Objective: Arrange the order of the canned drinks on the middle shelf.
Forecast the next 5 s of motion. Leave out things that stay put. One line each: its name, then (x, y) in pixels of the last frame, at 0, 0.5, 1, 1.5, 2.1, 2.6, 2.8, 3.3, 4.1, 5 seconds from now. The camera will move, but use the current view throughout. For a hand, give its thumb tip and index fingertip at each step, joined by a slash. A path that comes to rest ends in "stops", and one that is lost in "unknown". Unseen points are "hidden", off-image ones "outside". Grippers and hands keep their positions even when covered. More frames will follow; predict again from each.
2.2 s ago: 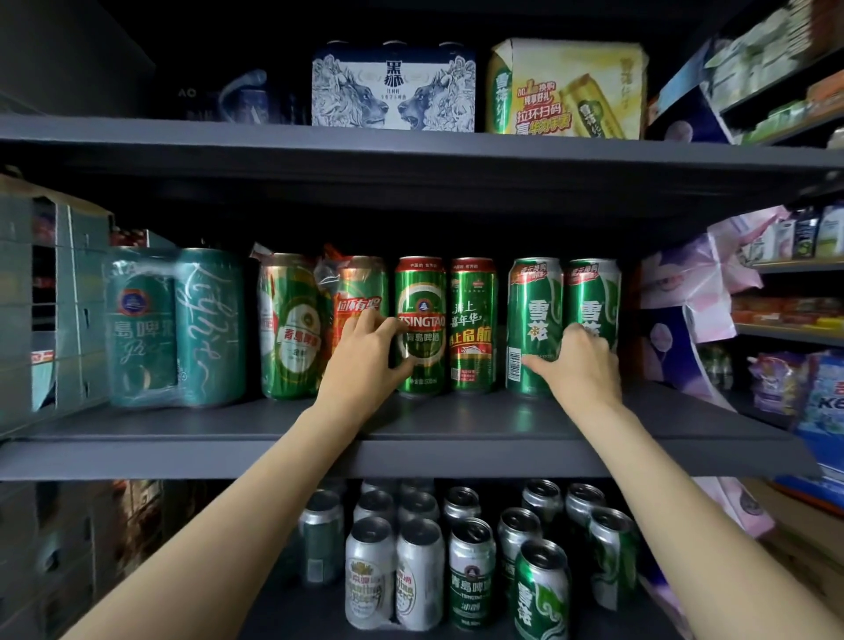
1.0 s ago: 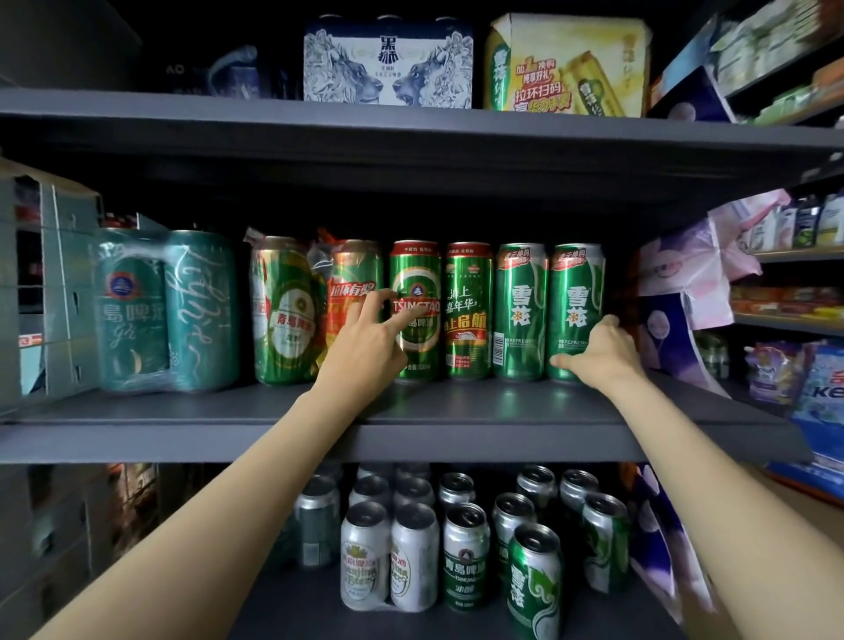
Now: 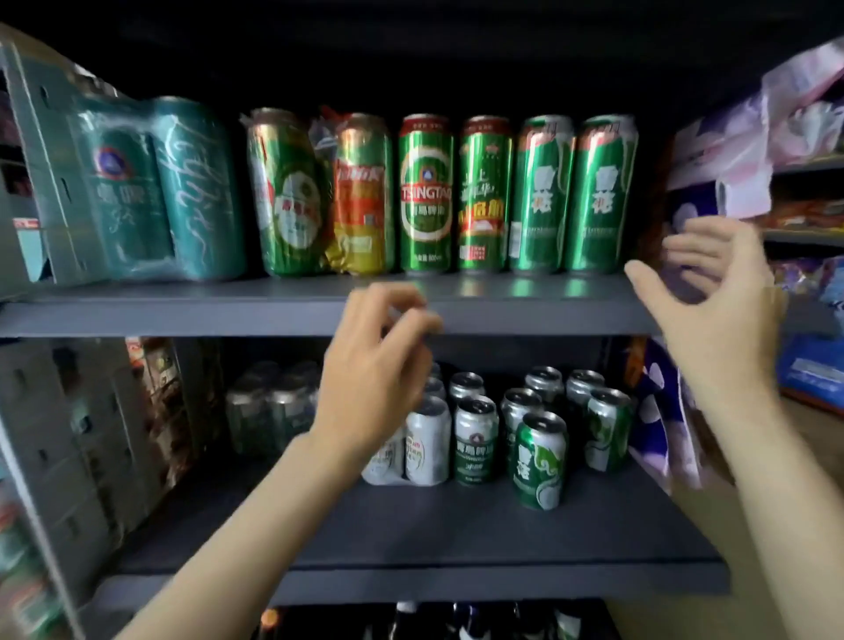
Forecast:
short green Snow beer can: (539, 459) (541, 463) (518, 442) (516, 441) (504, 447) (493, 445) (497, 444) (556, 458) stops
short green Snow beer can: (607, 429) (607, 429) (607, 429) (607, 429) (607, 429) (607, 429) (607, 429) (603, 435) (588, 439) (591, 438)
left hand: (409, 324)/(426, 316) (473, 450)/(464, 387) (467, 465)/(457, 391) (465, 460)/(457, 391) (442, 435)/(458, 388) (440, 436)/(457, 388) (440, 436)/(457, 389) (445, 449)/(458, 390) (501, 424)/(467, 390) (496, 436)/(475, 391)
right hand: (627, 262)/(679, 224) (547, 473)/(537, 401) (519, 453)/(522, 391) (503, 426)/(520, 399) (516, 432)/(514, 397) (529, 445)/(521, 412) (518, 442)/(521, 411) (608, 419)/(584, 370) (575, 429)/(587, 410) (538, 439)/(529, 387)

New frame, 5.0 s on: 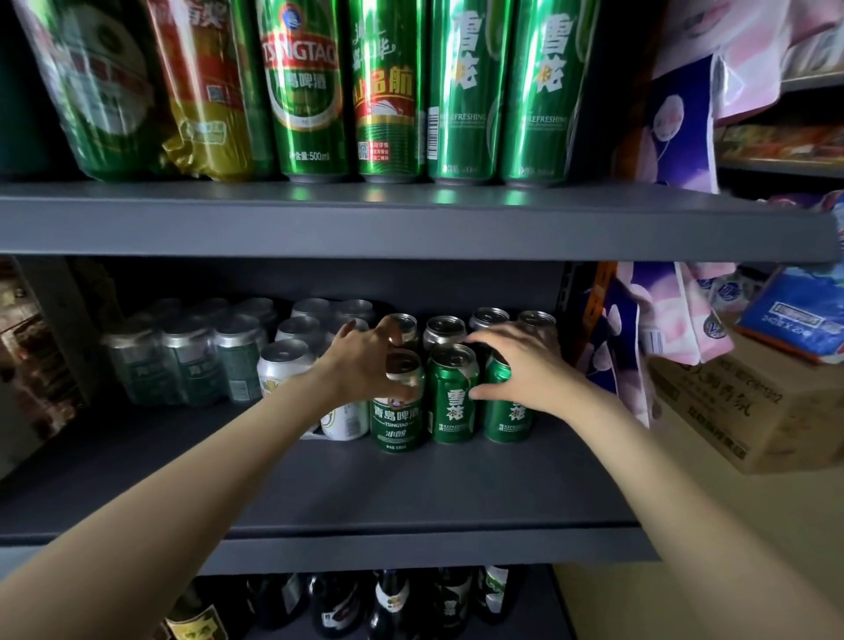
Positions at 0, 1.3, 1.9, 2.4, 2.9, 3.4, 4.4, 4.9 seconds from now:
short green Snow beer can: (452, 393) (452, 393) (452, 393) (452, 393) (452, 393) (452, 393) (447, 382) (492, 387)
short silver and green Tsingtao can: (397, 401) (333, 431) (333, 431) (333, 431) (331, 434) (325, 434) (333, 436) (371, 435)
short silver and green Tsingtao can: (444, 333) (444, 333) (439, 360) (426, 386) (397, 398) (374, 397) (378, 408) (378, 408)
short silver and green Tsingtao can: (401, 330) (386, 347) (383, 336) stops
left hand: (417, 387)/(399, 334) (335, 359)/(358, 351) (331, 360)/(358, 348) (335, 363)/(355, 357) (339, 425)/(345, 380) (324, 434)/(340, 376) (334, 447)/(353, 380) (397, 424)/(393, 379)
right hand: (464, 390)/(462, 330) (379, 336)/(388, 319) (424, 353)/(419, 319) (431, 373)/(434, 327) (415, 386)/(403, 347) (420, 373)/(403, 336) (442, 379)/(460, 342) (480, 376)/(501, 345)

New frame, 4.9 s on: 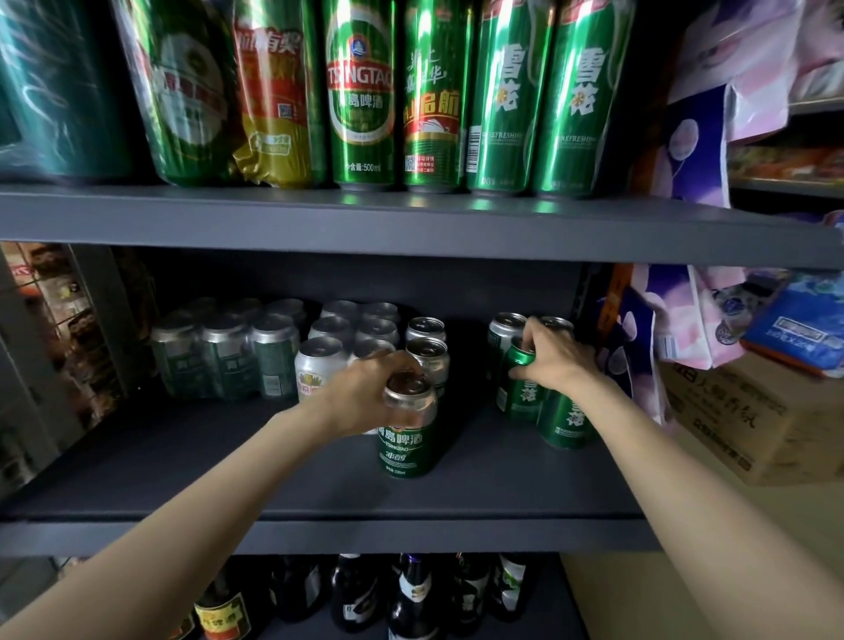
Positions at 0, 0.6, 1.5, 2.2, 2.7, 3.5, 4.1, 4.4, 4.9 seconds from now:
short green Snow beer can: (521, 383) (537, 387) (535, 389) (536, 391) (537, 408) (545, 424) stops
short silver and green Tsingtao can: (407, 425) (481, 394) (475, 355) (469, 350) (475, 333) stops
short silver and green Tsingtao can: (427, 362) (427, 362) (427, 362) (427, 362) (427, 362) (439, 378) (430, 388) stops
short silver and green Tsingtao can: (505, 335) (505, 335) (505, 335) (505, 335) (505, 335) (507, 350) (484, 388) (471, 388) (474, 383)
left hand: (433, 415)/(427, 374) (496, 379)/(490, 343) (470, 353)/(468, 335) (459, 352)/(464, 317) (464, 337)/(459, 321) (445, 394)/(447, 328) (432, 374)/(444, 328) stops
right hand: (504, 376)/(524, 347) (522, 382)/(540, 344) (514, 369)/(532, 342) (525, 380)/(530, 342) (524, 398)/(530, 357) (499, 358)/(490, 305) (473, 382)/(475, 343) (468, 389)/(468, 339) (498, 371)/(491, 327)

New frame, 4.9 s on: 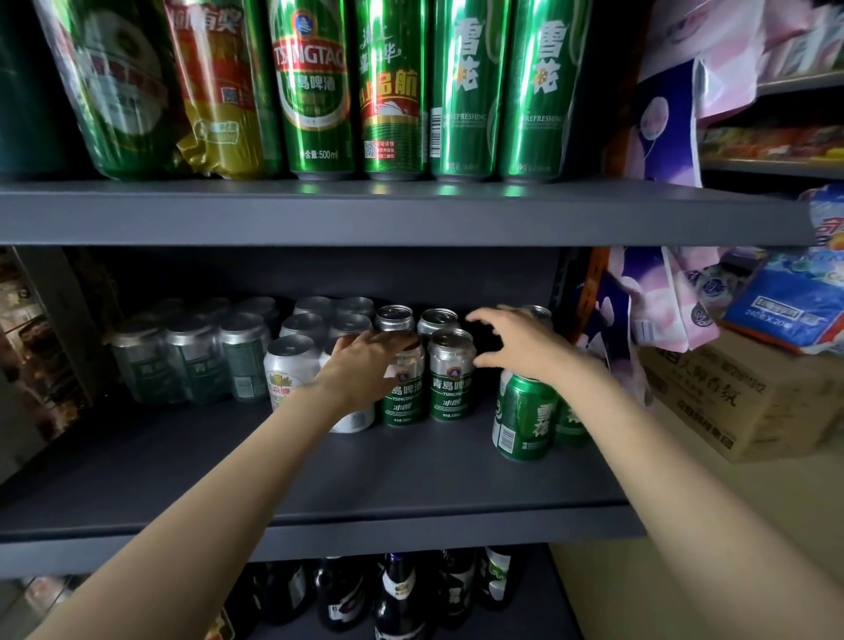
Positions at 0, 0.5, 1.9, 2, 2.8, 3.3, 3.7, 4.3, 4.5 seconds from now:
short green Snow beer can: (525, 416) (522, 406) (487, 325) stops
short green Snow beer can: (571, 420) (571, 420) (503, 380) stops
short silver and green Tsingtao can: (534, 317) (534, 317) (534, 317) (534, 317) (527, 334) (554, 379) (552, 377) (549, 376) (561, 387)
left hand: (405, 371)/(417, 325) (430, 370)/(440, 329) (417, 390)/(432, 351) (434, 378)/(437, 341) (454, 384)/(435, 348) (440, 401)/(432, 354) (423, 388)/(434, 340) (373, 380)/(391, 351) (368, 384)/(388, 353)
right hand: (473, 362)/(466, 318) (536, 394)/(516, 351) (510, 384)/(490, 328) (506, 386)/(489, 329) (535, 333)/(529, 317) (539, 376)/(551, 338) (551, 376)/(559, 342) (539, 376)/(543, 334) (549, 388)/(555, 343)

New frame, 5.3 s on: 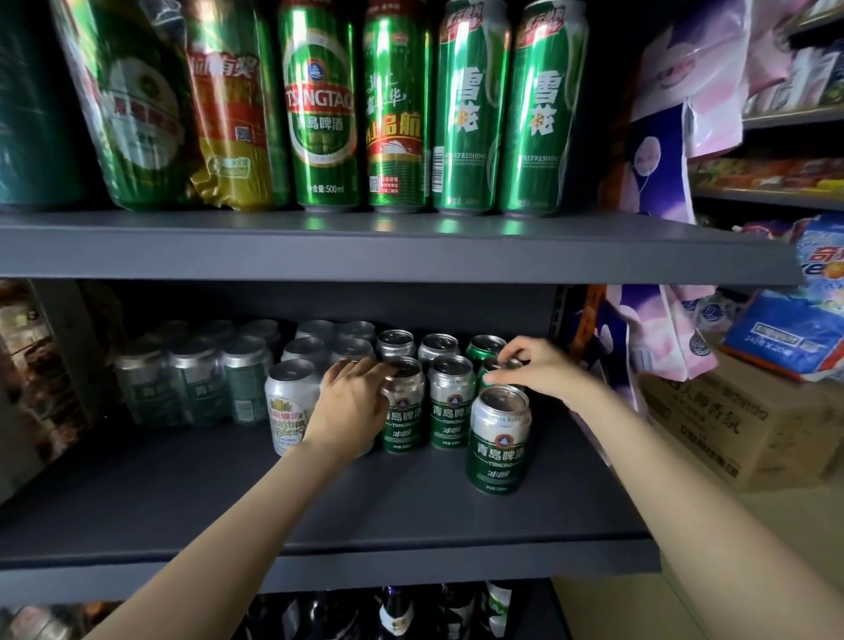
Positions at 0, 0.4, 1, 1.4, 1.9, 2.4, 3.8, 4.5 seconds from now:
short green Snow beer can: (484, 350) (484, 350) (489, 357) (510, 363) (522, 353) stops
short green Snow beer can: (501, 376) (548, 402) (557, 419) (557, 419) (557, 419) (557, 419) (536, 406) (500, 392)
short silver and green Tsingtao can: (498, 439) (498, 439) (498, 439) (498, 439) (498, 439) (503, 409) (491, 408) (491, 408)
left hand: (380, 391)/(393, 377) (380, 392)/(393, 376) (381, 398)/(391, 375) (381, 394)/(387, 373) (393, 397)/(390, 378) (392, 398)/(391, 378) (381, 396)/(388, 372) (369, 415)/(390, 372)
right hand: (483, 381)/(496, 365) (525, 387)/(540, 366) (483, 362)/(492, 346) (497, 368)/(509, 345) (481, 367)/(489, 343) (481, 415)/(480, 358) (504, 378)/(510, 337) (426, 353)/(437, 332)

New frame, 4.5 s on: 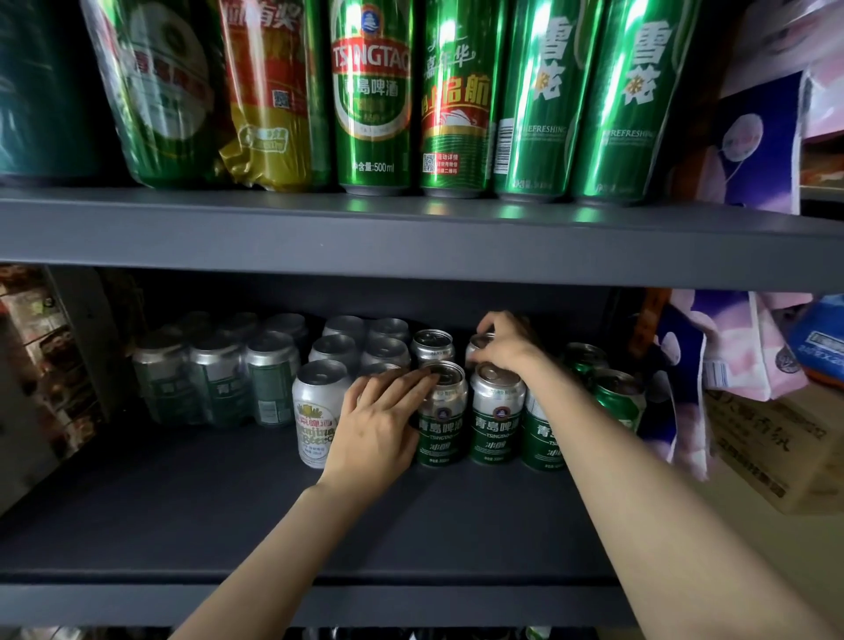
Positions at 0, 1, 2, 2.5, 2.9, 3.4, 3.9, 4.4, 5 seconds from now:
short silver and green Tsingtao can: (484, 351) (484, 348) (484, 348) (484, 348) (484, 347) (481, 344) (475, 336) stops
short silver and green Tsingtao can: (494, 414) (494, 414) (494, 414) (494, 414) (494, 414) (494, 414) (493, 412) (483, 383) (480, 385)
short silver and green Tsingtao can: (542, 433) (552, 423) (529, 372) (530, 362) (527, 368) (527, 368) (527, 368) (527, 368) (532, 390)
right hand: (465, 356)/(477, 333) (528, 386)/(521, 357) (527, 362)/(529, 336) (523, 360)/(523, 335) (475, 353)/(475, 342) (471, 349)/(480, 341) (488, 430)/(476, 375) (493, 361)/(495, 327) (523, 379)/(527, 351)

